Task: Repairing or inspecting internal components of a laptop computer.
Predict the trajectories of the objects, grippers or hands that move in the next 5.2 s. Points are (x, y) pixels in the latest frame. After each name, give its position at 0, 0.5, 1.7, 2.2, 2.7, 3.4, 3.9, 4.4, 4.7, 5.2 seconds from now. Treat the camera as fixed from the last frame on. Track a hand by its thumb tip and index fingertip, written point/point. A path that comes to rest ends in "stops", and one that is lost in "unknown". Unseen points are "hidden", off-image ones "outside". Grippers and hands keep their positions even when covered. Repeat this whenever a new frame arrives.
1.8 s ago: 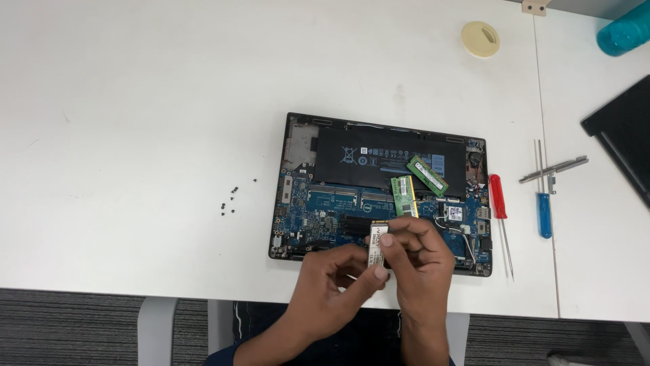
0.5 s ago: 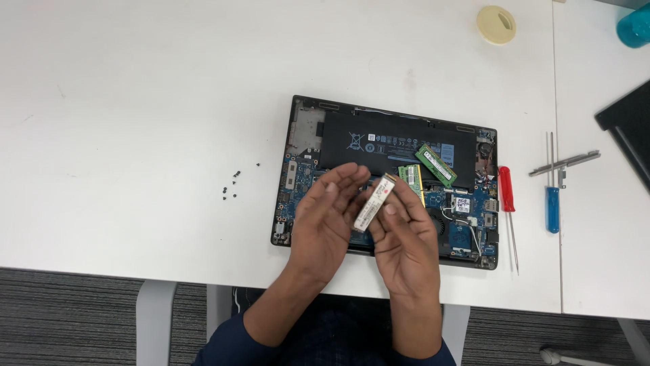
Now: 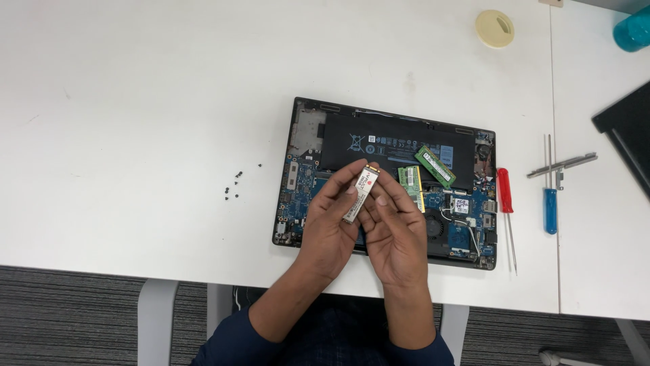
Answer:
M.2 SSD with white label: (361, 193) (364, 203) (395, 144) (392, 128) (388, 131) (389, 126) (402, 126) (402, 128) (404, 129) (397, 118)
left hand: (353, 187)/(366, 164) (355, 198)/(365, 175) (386, 118)/(387, 117) (385, 104)/(387, 107) (382, 101)/(387, 110) (385, 110)/(386, 113) (378, 112)/(385, 112) (376, 114)/(381, 112) (378, 114)/(381, 114) (378, 103)/(379, 102)
right hand: (383, 199)/(376, 171) (379, 204)/(371, 181) (397, 132)/(390, 111) (390, 117)/(387, 104) (388, 120)/(385, 111) (388, 125)/(384, 114) (395, 121)/(394, 110) (392, 122)/(394, 110) (393, 122)/(394, 109) (421, 113)/(408, 109)

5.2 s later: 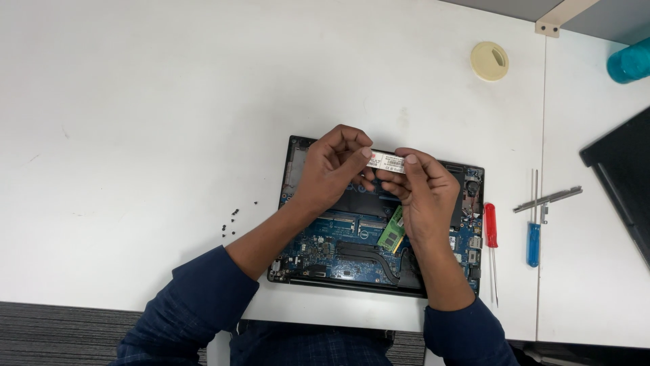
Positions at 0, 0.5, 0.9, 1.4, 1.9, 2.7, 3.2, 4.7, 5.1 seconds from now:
M.2 SSD with white label: (387, 162) (387, 161) (389, 158) (387, 153) (385, 155) (368, 208) (322, 154) hidden (459, 163)
left hand: (368, 150)/(369, 147) (357, 141)/(369, 146) (360, 142)/(367, 145) (358, 144)/(362, 133) (361, 147)/(370, 144) (320, 269)/(322, 263) (308, 147)/(311, 139) (281, 281)/(250, 295) (275, 261)/(272, 292)
right hand: (411, 157)/(398, 150) (424, 156)/(399, 151) (418, 160)/(400, 155) (405, 164)/(409, 145) (409, 165)/(405, 154) (395, 200)/(403, 192) (333, 132)/(338, 122) (453, 100)/(437, 110) (429, 170)/(440, 160)

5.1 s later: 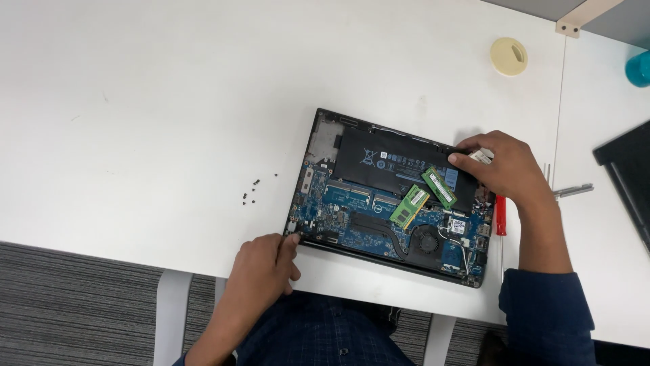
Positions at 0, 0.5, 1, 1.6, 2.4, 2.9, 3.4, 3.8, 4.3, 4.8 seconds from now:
M.2 SSD with white label: (481, 157) (485, 191) (441, 234) (363, 256) (482, 282) (509, 285) (491, 298) (470, 289) (466, 274) (439, 274)
opened laptop with exposed motherboard: (393, 197) (391, 179) (387, 161) (388, 167) (380, 179) (365, 188) (375, 199) (388, 204) stops
red-handled screwdriver: (501, 229) (501, 229) (501, 229) (501, 229) (518, 242) (529, 249) (539, 254) stops
left hand: (297, 236)/(291, 266) (309, 122)/(289, 158) (383, 75)/(361, 68) (462, 158)/(462, 89) (494, 186)/(481, 131) (467, 195)/(469, 149) (485, 219)/(473, 156) (435, 285)/(429, 257) (444, 279)/(439, 280) (455, 250)/(450, 248)
right hand: (451, 162)/(462, 153) (458, 185)/(475, 187) (417, 225)/(439, 238) (339, 248)/(354, 250) (462, 261)/(473, 274) (493, 263)/(502, 276) (528, 276)/(492, 279) (491, 258)/(486, 245) (494, 272)/(490, 257) (431, 290)/(439, 274)

